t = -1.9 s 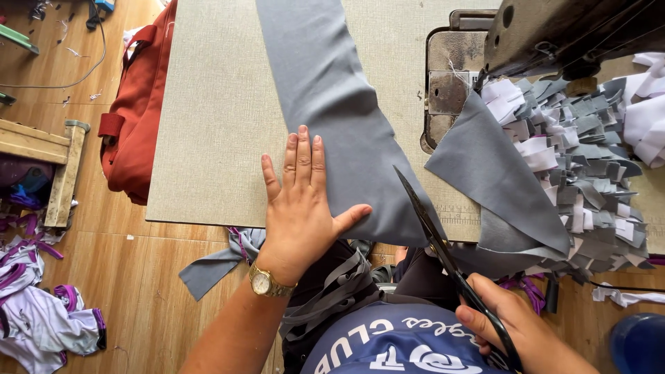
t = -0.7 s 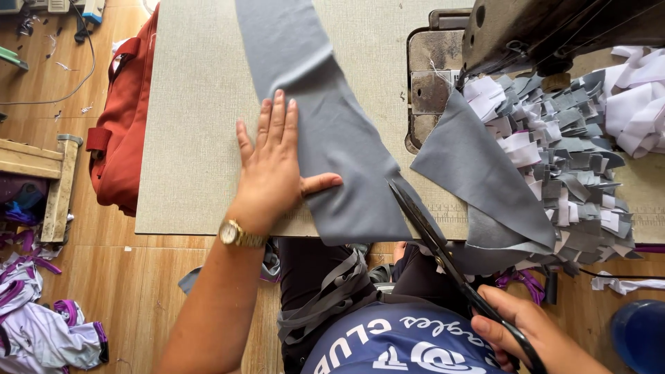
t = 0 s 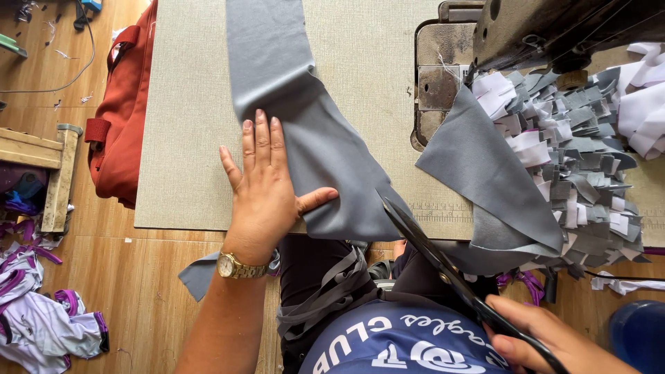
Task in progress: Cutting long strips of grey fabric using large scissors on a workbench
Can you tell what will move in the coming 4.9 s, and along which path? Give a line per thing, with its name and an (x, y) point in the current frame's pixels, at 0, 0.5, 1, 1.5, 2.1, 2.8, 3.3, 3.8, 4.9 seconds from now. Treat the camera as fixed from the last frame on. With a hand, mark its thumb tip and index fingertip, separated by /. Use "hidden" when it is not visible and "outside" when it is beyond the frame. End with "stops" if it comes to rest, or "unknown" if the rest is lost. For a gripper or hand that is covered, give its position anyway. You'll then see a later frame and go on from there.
large black scissors: (449, 275) (432, 254) (450, 268) (445, 259) (438, 255) (452, 262) (438, 250) (432, 243) (427, 245)
long grey fabric strip: (301, 114) (302, 116) (320, 108) (311, 107) (318, 108) (324, 109) (313, 109) stops
left hand: (338, 195)/(273, 121) (347, 208)/(283, 131) (362, 209)/(303, 120) (339, 197)/(277, 115) (344, 209)/(285, 121) (350, 185)/(306, 107) (354, 210)/(294, 126) (364, 232)/(304, 146) (359, 220)/(298, 142)
right hand: (503, 342)/(493, 297) (439, 302)/(467, 306) (468, 324)/(452, 294) (466, 319)/(491, 326) (453, 306)/(477, 316) (476, 321)/(507, 329) (449, 301)/(477, 308) (442, 293)/(470, 298) (437, 292)/(466, 300)

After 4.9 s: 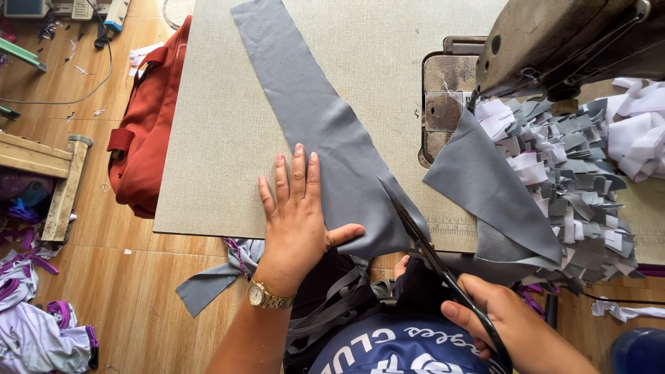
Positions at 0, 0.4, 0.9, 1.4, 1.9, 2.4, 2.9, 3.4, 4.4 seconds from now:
large black scissors: (432, 260) (429, 250) (428, 257) (421, 244) (420, 239) (419, 235) (410, 217) (399, 205) (368, 159)
long grey fabric strip: (324, 130) (324, 129) (325, 130) (328, 138) (326, 131) (335, 138) (332, 138) (326, 138) (322, 143)
left hand: (366, 233)/(312, 156) (370, 237)/(314, 154) (370, 228)/(320, 150) (382, 244)/(328, 166) (391, 232)/(365, 182) (409, 262)/(404, 228) (411, 267)/(414, 239) (406, 265)/(411, 238) (399, 264)/(412, 236)
right hand: (441, 306)/(470, 314) (435, 292)/(462, 304) (452, 320)/(441, 315) (435, 296)/(452, 301) (434, 287)/(446, 295) (430, 284)/(445, 292) (423, 254)/(434, 273) (406, 231)/(423, 254) (368, 179)/(392, 202)

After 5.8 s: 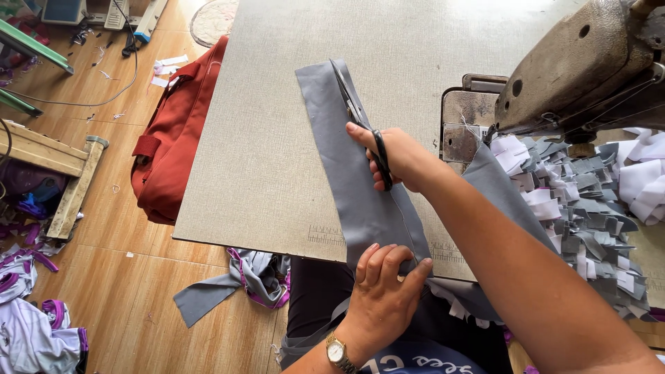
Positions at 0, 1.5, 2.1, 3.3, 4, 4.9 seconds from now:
large black scissors: (359, 119) (335, 93) (450, 201) (477, 221) (479, 218) (453, 295)
long grey fabric strip: (351, 171) (361, 197) (346, 169) (358, 127) (343, 118) (338, 136)
left hand: (415, 277)/(429, 265) (361, 310)/(358, 269) (368, 127)/(328, 87) (364, 149)/(358, 137) (376, 224)/(366, 177) (388, 243)/(369, 193)
right hand: (348, 125)/(367, 156) (335, 126)/(356, 123) (461, 253)/(513, 258) (489, 268)/(524, 272) (485, 273)/(512, 279) (492, 368)/(487, 367)

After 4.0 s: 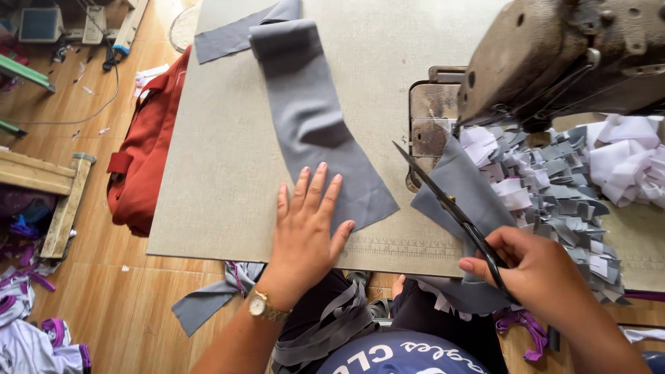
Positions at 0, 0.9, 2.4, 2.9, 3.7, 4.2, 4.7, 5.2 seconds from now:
large black scissors: (454, 211) (436, 289) (437, 290) (438, 291) (445, 298) (450, 290) (440, 279) (428, 253)
long grey fabric strip: (310, 119) (306, 139) (322, 145) (326, 146) (326, 150) (326, 142) stops
left hand: (352, 224)/(338, 177) (364, 242)/(340, 194) (399, 293)/(401, 264) (398, 295)/(401, 271) (409, 298)/(410, 268) (415, 300)/(422, 273) (416, 301)/(427, 278) (425, 312)/(430, 274)
right hand: (463, 265)/(489, 270) (475, 361)/(473, 358) (455, 345)/(488, 350) (454, 342)/(478, 351) (481, 371)/(464, 354) (497, 347)/(469, 317) (456, 322)/(462, 336) (446, 297)/(448, 306)

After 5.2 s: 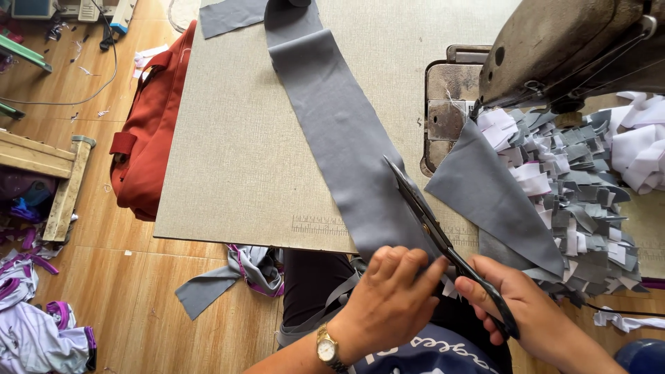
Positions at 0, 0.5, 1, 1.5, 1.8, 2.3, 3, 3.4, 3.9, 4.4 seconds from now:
large black scissors: (439, 239) (437, 228) (431, 224) (426, 222) (425, 220) (424, 223) (428, 232) stops
long grey fabric strip: (337, 125) (342, 121) (339, 124) (332, 115) (334, 107) (340, 113) (338, 113) (338, 115) (341, 120) (349, 121)
left hand: (438, 297)/(444, 259) (431, 287)/(437, 239) (440, 317)/(443, 263) (423, 264)/(412, 217) (435, 293)/(428, 240) (451, 325)/(440, 263) (428, 282)/(420, 237) (435, 299)/(426, 248) (432, 290)/(421, 263) (436, 299)/(433, 256)
right hand: (457, 283)/(458, 292) (450, 266)/(461, 285) (440, 261)/(451, 278) (439, 254)/(455, 278) (434, 255)/(445, 273) (434, 257)/(442, 279) (438, 262)/(448, 289) (436, 267)/(448, 288) (438, 273)/(448, 288) (441, 269)/(451, 292)

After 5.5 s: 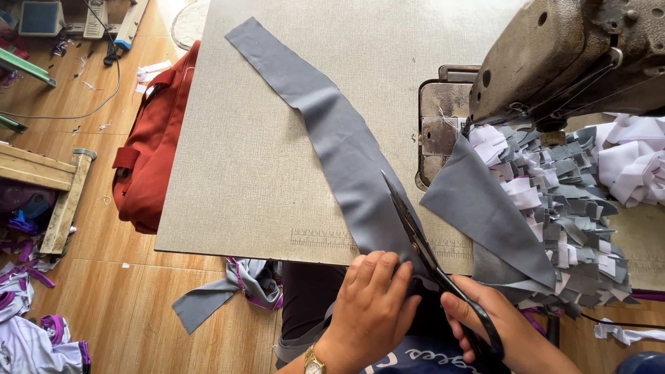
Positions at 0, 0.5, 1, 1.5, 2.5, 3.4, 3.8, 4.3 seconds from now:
large black scissors: (427, 258) (430, 253) (419, 234) (408, 215) (386, 193) (356, 155) (337, 138) (319, 119)
long grey fabric strip: (339, 140) (339, 141) (335, 147) (333, 148) (331, 149) (323, 153) stops
left hand: (418, 296)/(408, 266) (426, 294)/(419, 247) (437, 310)/(430, 261) (437, 317)/(430, 270) (429, 280)/(402, 230) (425, 278)/(409, 230) stops
right hand: (437, 295)/(451, 316) (447, 286)/(457, 311) (431, 268)/(443, 288) (420, 244)/(436, 263) (393, 212)/(409, 235) (356, 172)/(386, 193) (333, 150)/(367, 171) (315, 130)/(352, 153)

